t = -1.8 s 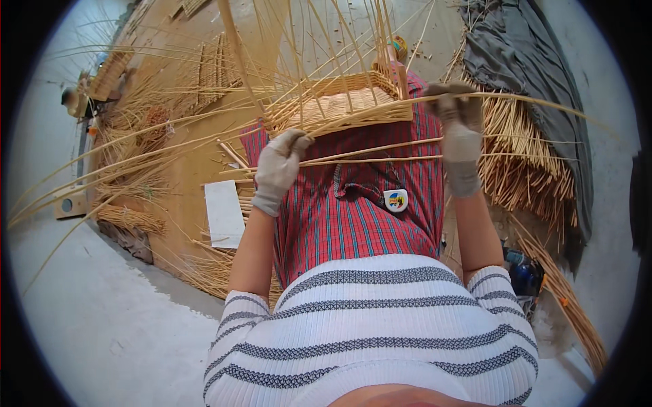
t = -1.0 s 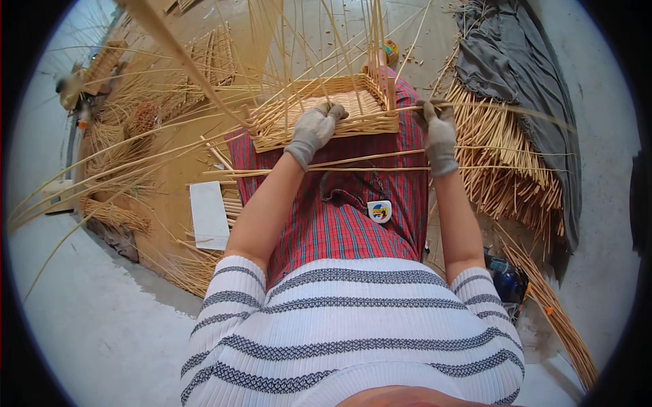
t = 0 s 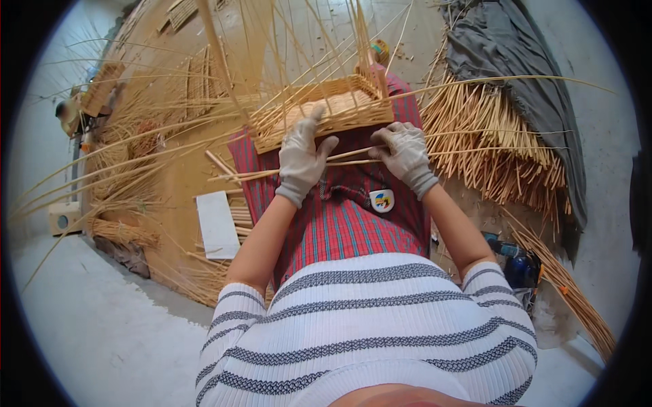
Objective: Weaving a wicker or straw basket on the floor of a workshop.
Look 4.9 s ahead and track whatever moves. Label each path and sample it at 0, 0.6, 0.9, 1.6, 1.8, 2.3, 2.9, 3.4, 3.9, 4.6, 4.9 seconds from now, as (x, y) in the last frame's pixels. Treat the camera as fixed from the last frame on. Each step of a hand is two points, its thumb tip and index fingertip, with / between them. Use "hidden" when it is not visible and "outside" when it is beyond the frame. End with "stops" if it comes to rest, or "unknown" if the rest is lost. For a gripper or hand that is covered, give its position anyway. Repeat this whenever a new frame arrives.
long wicker strand: (357, 153) (346, 115) (350, 116) (356, 110) (356, 108) (368, 105) hidden hidden hidden hidden hidden
long wicker strand: (354, 163) (354, 163) (354, 163) (354, 163) (354, 163) (354, 163) (354, 163) (354, 163) (354, 163) (354, 163) (322, 137)
left hand: (334, 137)/(321, 115) (296, 149)/(289, 125) (295, 151)/(272, 121) (323, 113)/(323, 121) (317, 106)/(320, 118) (334, 117)/(320, 125) (374, 98)/(364, 99) (388, 125)/(377, 79) (329, 95)/(339, 98) (355, 129)/(349, 96) (236, 185)/(233, 181)
right hand: (379, 141)/(385, 134) (414, 98)/(412, 91) (395, 107)/(393, 105) (339, 73)/(340, 60) (296, 33)/(285, 0) (400, 91)/(402, 84) (394, 45)/(395, 33) (436, 97)/(443, 91) (371, 53)/(384, 46) (379, 79)/(387, 64) (308, 172)/(303, 151)

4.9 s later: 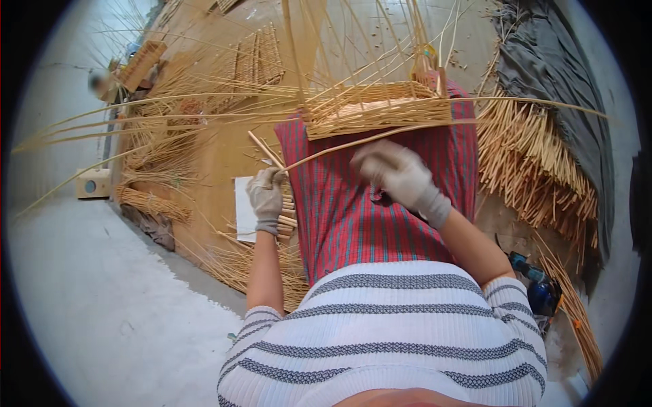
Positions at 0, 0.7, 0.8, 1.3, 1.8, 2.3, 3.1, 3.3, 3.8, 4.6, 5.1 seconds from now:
rectangular wicker basket: (377, 109) (368, 107) (368, 106) (368, 109) (373, 107) (372, 109) (375, 110) (373, 111) (372, 108) (373, 104) (362, 111)
long wicker strand: (379, 136) (387, 107) (387, 104) (385, 113) (386, 111) (392, 113) (408, 112) (431, 104) (434, 103) hidden hidden
left hand: (284, 172)/(281, 168) (310, 129)/(303, 126) (309, 128)/(306, 129) (310, 130)/(300, 122) (343, 112)/(343, 121) (351, 118)/(349, 122) (356, 107)/(341, 116) (391, 95)/(389, 94) (404, 99)/(400, 103) (362, 121)/(367, 96) (319, 134)/(304, 113)
right hand: (365, 171)/(361, 149) (421, 109)/(423, 103) (423, 107)/(425, 102) (405, 117)/(407, 112) (409, 112)/(409, 109) (391, 92)/(393, 87) (435, 92)/(436, 89) (464, 97)/(472, 91) (476, 106)/(476, 99) (390, 122)/(394, 89) (329, 122)/(319, 97)

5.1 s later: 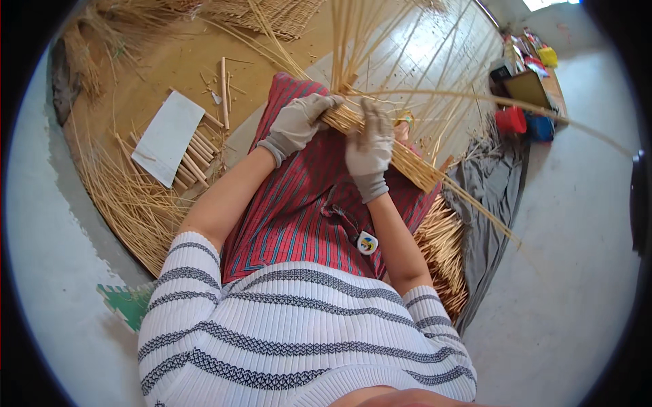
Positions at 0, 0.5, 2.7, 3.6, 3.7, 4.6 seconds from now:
rectangular wicker basket: (382, 140) (399, 152) (363, 147) (358, 147) (369, 150) (417, 155)
left hand: (329, 125)/(341, 100) (316, 129)/(330, 113) (280, 127)/(292, 109) (276, 125)/(285, 108) (287, 131)/(297, 112) (278, 112)/(285, 100)
right hand: (351, 125)/(367, 102) (377, 113)/(374, 106) (427, 268)/(426, 265) (434, 258)/(429, 259) (431, 255)/(429, 259) (382, 212)/(348, 202)

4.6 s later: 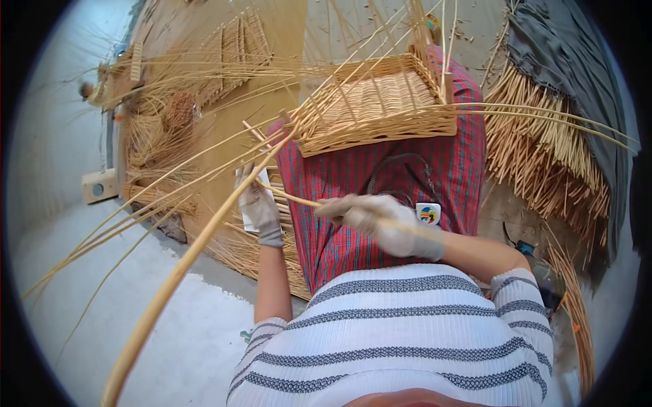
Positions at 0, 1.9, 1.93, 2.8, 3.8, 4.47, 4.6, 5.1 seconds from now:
rectangular wicker basket: (375, 105) (351, 113) (349, 114) (354, 106) (360, 107) (357, 118) (360, 115) (359, 104)
long wicker strand: (372, 220) (386, 256) (384, 252) (408, 124) (444, 109) (448, 108) stops
left hand: (258, 171)/(251, 161) (310, 152)/(309, 110) (309, 152)/(310, 112) (324, 145)/(305, 116) (322, 132)/(306, 116) (318, 134)/(303, 116) (319, 135)/(303, 117) (314, 141)/(296, 121)
right hand: (354, 216)/(329, 217) (308, 200)/(307, 200) (309, 199)/(307, 200) (340, 138)/(355, 129) (276, 27)/(296, 1) (265, 47)/(280, 16) (268, 91)/(254, 69) (222, 136)/(228, 118)

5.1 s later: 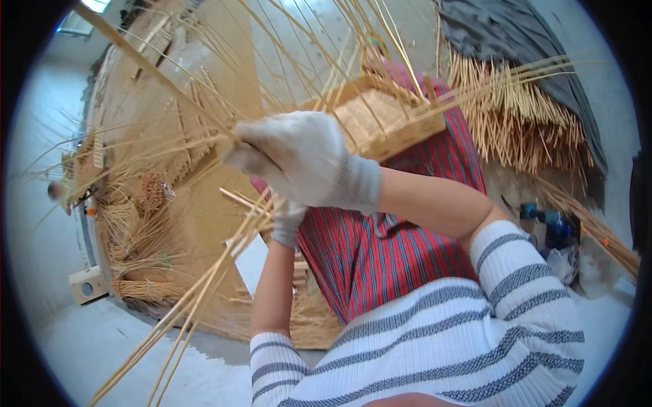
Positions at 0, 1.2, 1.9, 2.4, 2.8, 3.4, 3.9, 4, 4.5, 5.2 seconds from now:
rectangular wicker basket: (367, 122) (352, 129) (353, 127) (351, 131) (348, 137) (363, 125) (364, 126) (364, 126) (365, 126) (350, 131)
left hand: (316, 180)/(290, 166) (357, 127)/(355, 134) (362, 120)/(350, 120) (402, 96)/(401, 99) (404, 110)/(386, 96) (317, 195)/(294, 175) (317, 192)/(294, 175) (316, 191)/(295, 176) (317, 192)/(298, 178) (327, 144)/(328, 147)
right hand: (236, 185)/(237, 163) (419, 94)/(421, 86) (431, 82)/(429, 66) (424, 50)/(428, 32) (413, 90)/(406, 62) (282, 117)/(301, 116) (281, 108)/(296, 97) (280, 103)/(292, 95) (249, 114)/(237, 100) (396, 82)/(384, 86)

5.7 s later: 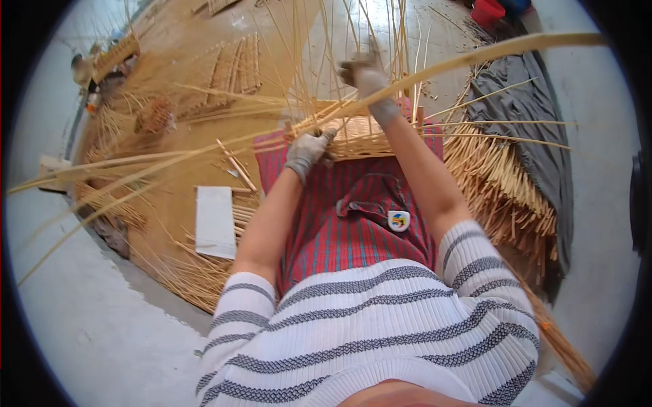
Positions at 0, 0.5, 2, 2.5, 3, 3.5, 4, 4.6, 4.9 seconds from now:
rectangular wicker basket: (351, 132) (355, 130) (338, 135) (334, 129) (333, 125) (338, 129) (322, 139) (332, 133) (337, 140)
left hand: (334, 133)/(327, 143) (329, 109)/(310, 109) (297, 153)/(277, 136) (308, 147)/(290, 131) (310, 146)/(298, 129) (314, 142)/(298, 125) (313, 139)/(292, 119) (312, 142)/(296, 122) (304, 139)/(296, 124)
right hand: (355, 59)/(350, 53) (422, 117)/(424, 112) (332, 158)/(325, 133) (325, 129)/(326, 125) (279, 74)/(283, 88) (312, 103)/(315, 103) (269, 107)/(277, 101) (285, 118)/(293, 116) (275, 134)/(282, 129)

